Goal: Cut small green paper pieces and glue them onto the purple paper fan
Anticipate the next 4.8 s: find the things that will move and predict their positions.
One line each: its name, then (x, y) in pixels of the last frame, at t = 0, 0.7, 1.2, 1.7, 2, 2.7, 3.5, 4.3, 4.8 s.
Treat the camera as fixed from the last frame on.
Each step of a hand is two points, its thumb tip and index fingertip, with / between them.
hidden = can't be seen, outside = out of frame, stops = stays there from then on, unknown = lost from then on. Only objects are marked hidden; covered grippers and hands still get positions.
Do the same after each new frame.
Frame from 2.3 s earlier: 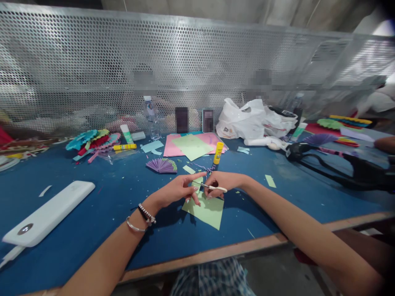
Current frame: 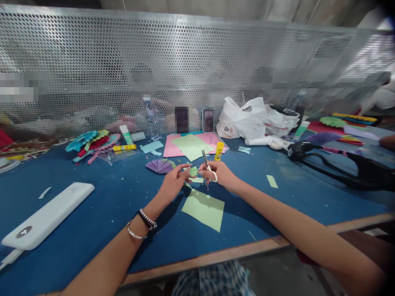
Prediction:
white-handled scissors: (208, 167) (206, 179) (212, 177) (212, 186) (211, 187) (211, 187) (213, 171) (203, 173) hidden
small green paper piece: (193, 172) (192, 175) (190, 173) (194, 181) (195, 182) (196, 182) (192, 176) (191, 174) (196, 174)
left hand: (190, 170)/(192, 167) (193, 171)/(189, 169) (194, 179)/(193, 167) (198, 188)/(200, 174) (200, 189)/(202, 175) (200, 189)/(201, 175) (198, 183)/(197, 171) (190, 173)/(191, 170) (196, 174)/(198, 174)
right hand: (199, 172)/(200, 173) (202, 184)/(199, 182) (208, 187)/(208, 186) (212, 196)/(213, 196) (211, 196)/(213, 197) (211, 197)/(212, 198) (208, 181)/(206, 175) (201, 177)/(195, 168) (198, 177)/(200, 173)

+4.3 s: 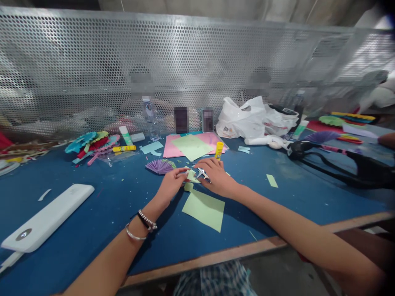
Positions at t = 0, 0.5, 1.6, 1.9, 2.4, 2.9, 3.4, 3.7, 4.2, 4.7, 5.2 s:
small green paper piece: (191, 174) (196, 175) (194, 174) (196, 174) (195, 173) (197, 180) (197, 178) (196, 178) (199, 175) stops
left hand: (190, 173)/(191, 170) (196, 175)/(198, 174) (198, 177)/(195, 171) (198, 175)/(197, 173) (194, 172)/(192, 171) (199, 181)/(199, 174) (200, 176)/(198, 170) (195, 169)/(196, 170) (199, 174)/(199, 183) (197, 174)/(202, 176) (195, 173)/(196, 184)
right hand: (201, 178)/(195, 168) (198, 177)/(200, 173) (199, 174)/(200, 177) (199, 174)/(199, 177) (201, 171)/(197, 176) (200, 184)/(200, 176) (201, 182)/(199, 183) (202, 178)/(200, 180) (203, 177)/(202, 177) stops

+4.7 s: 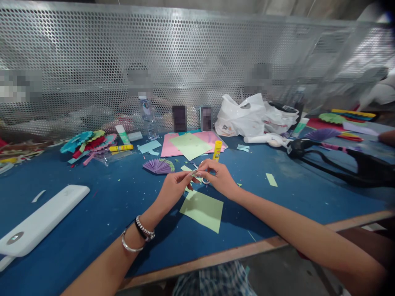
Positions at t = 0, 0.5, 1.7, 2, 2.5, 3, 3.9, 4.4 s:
left hand: (194, 174)/(200, 176) (192, 173)/(193, 184) (192, 175)/(190, 185) (191, 174)/(190, 187) (190, 178)/(188, 186) (191, 178)/(189, 185) (195, 175)/(192, 184) (196, 176)/(194, 187)
right hand: (198, 173)/(199, 175) (197, 173)/(198, 177) (194, 180)/(194, 186) (195, 178)/(195, 186) (195, 178)/(194, 187) (196, 178)/(193, 187) (197, 177)/(195, 187) (203, 172)/(201, 187)

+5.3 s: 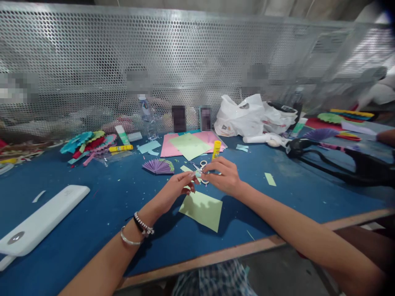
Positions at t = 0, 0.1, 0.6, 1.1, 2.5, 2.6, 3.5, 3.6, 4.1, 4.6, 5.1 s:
left hand: (194, 173)/(199, 180) (195, 175)/(199, 179) (192, 173)/(197, 172) (194, 175)/(197, 176) (194, 176)/(196, 184) (195, 177)/(196, 184) (195, 177)/(198, 173) (196, 177)/(198, 174) (195, 176)/(199, 180) stops
right hand: (204, 176)/(202, 179) (203, 175)/(202, 178) (202, 175)/(197, 174) (203, 177)/(198, 177) (202, 182)/(201, 183) (202, 181)/(201, 183) (203, 176)/(198, 177) (203, 177)/(198, 177) (202, 179)/(198, 179) (201, 178)/(200, 179) (196, 178)/(198, 173)

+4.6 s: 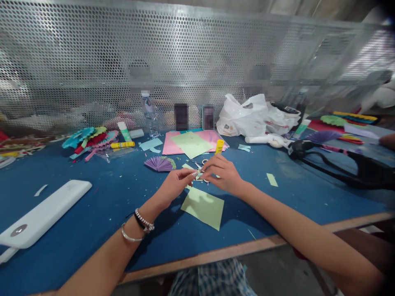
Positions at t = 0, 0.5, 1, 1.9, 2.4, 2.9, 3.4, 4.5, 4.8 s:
left hand: (198, 174)/(201, 174) (198, 176)/(201, 176) (198, 175)/(201, 174) (199, 177)/(200, 179) (198, 177)/(199, 178) (200, 176)/(202, 184) (200, 177)/(201, 184) (203, 182)/(204, 178) (194, 172)/(192, 177)
right hand: (204, 177)/(202, 177) (199, 176)/(201, 171) (198, 175)/(199, 174) (198, 172)/(198, 175) (198, 171)/(197, 175) (200, 172)/(200, 176) (199, 170)/(199, 177) (199, 172)/(200, 175) (205, 162)/(199, 167)

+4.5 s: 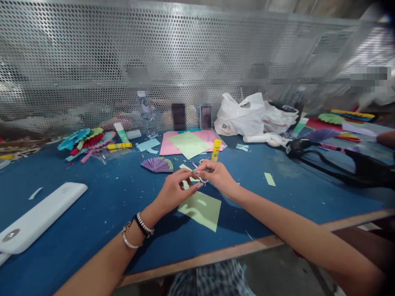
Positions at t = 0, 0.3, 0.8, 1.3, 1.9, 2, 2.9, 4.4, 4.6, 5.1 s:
white-handled scissors: (201, 173) (201, 173) (200, 172) (200, 171) (194, 177) (193, 177) (192, 179) (195, 183) stops
small green paper piece: (193, 173) (191, 173) (177, 165) (174, 161) (175, 161) (175, 161) (179, 164) (184, 172) stops
left hand: (199, 184)/(200, 179) (190, 174)/(188, 179) (179, 164)/(177, 171) (174, 162)/(177, 167) (174, 161)/(174, 160) (174, 161)/(176, 161) (178, 162)/(179, 162) (184, 172)/(187, 175) stops
right hand: (195, 174)/(197, 176) (201, 163)/(195, 168) (206, 176)/(202, 169) (207, 172)/(201, 169) (194, 183)/(195, 181) (193, 185)/(194, 184) (194, 185)/(193, 187) (194, 194)/(196, 193) (194, 193)/(197, 194) (195, 192)/(200, 193)

